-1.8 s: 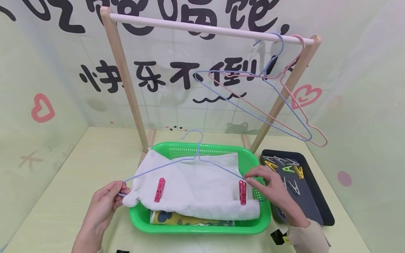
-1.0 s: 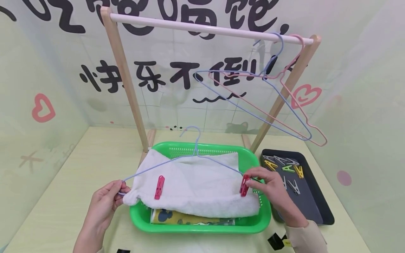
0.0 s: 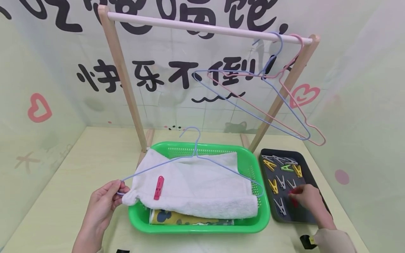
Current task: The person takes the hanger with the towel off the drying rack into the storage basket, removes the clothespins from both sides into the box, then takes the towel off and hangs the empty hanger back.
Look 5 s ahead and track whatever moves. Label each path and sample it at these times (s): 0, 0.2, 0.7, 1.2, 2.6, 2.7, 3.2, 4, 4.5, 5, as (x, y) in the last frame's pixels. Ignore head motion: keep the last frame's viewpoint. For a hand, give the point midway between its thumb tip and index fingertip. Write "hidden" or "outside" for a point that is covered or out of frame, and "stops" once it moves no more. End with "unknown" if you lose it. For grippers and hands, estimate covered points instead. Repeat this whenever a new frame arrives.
white towel: (192, 186) (192, 186) (193, 186) (192, 186) (191, 199) (191, 199) (191, 199) (193, 190) (193, 187) (193, 186)
red clothespin: (295, 196) (292, 201) stops
red clothespin: (159, 188) (159, 188) (159, 188) (159, 188) (160, 189) (160, 189) (160, 191) (190, 173) (252, 168) (292, 188)
right hand: (286, 194) (284, 200) (283, 202) (271, 173) (159, 182) (158, 182) (158, 185) (187, 168) (249, 165) (287, 184)

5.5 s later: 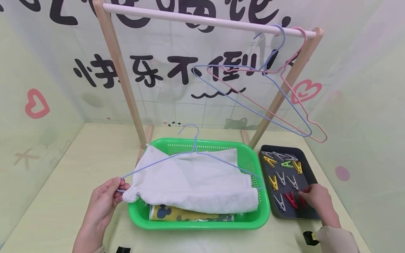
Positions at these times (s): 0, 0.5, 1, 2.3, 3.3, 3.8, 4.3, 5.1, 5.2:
light blue wire hanger: (194, 154) (193, 151) (192, 146) (180, 128) (192, 130) (178, 128) (174, 131) (181, 130) (185, 131)
left hand: (120, 179) (118, 179) (119, 176) (111, 166) (119, 167) (107, 168) (102, 171) (109, 170) (111, 170)
right hand: (296, 194) (294, 198) (264, 178) (244, 197) (229, 173) (230, 190) (238, 201) (234, 190) (231, 188)

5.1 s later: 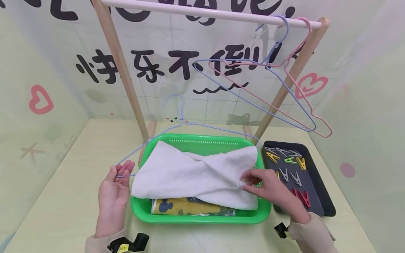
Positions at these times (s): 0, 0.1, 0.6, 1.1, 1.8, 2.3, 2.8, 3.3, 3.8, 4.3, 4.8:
light blue wire hanger: (182, 126) (187, 126) (191, 127) (171, 121) (170, 128) (178, 128) (187, 127) (175, 125) (172, 126) (172, 127) (169, 121)
white towel: (195, 175) (195, 176) (195, 176) (198, 172) (199, 177) (200, 182) (200, 184) (200, 182) (203, 180) (203, 181) (206, 176)
left hand: (112, 165) (114, 165) (116, 164) (102, 164) (100, 167) (106, 165) (113, 164) (105, 164) (102, 165) (99, 166) (98, 165)
right hand: (235, 185) (232, 184) (222, 179) (238, 191) (245, 206) (237, 192) (228, 169) (233, 181) (243, 193) (251, 203) (252, 207)

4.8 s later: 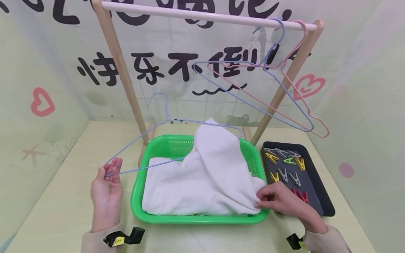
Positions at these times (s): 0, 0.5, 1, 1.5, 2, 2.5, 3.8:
light blue wire hanger: (169, 122) (159, 119) (170, 124) (186, 134) (195, 137) (205, 128) hidden
white towel: (206, 176) (205, 175) (199, 185) stops
left hand: (98, 165) (91, 165) (100, 164) (111, 164) (122, 163) (126, 161) unknown
right hand: (251, 207) (249, 208) (243, 199) (251, 156) (245, 157) (263, 151) unknown

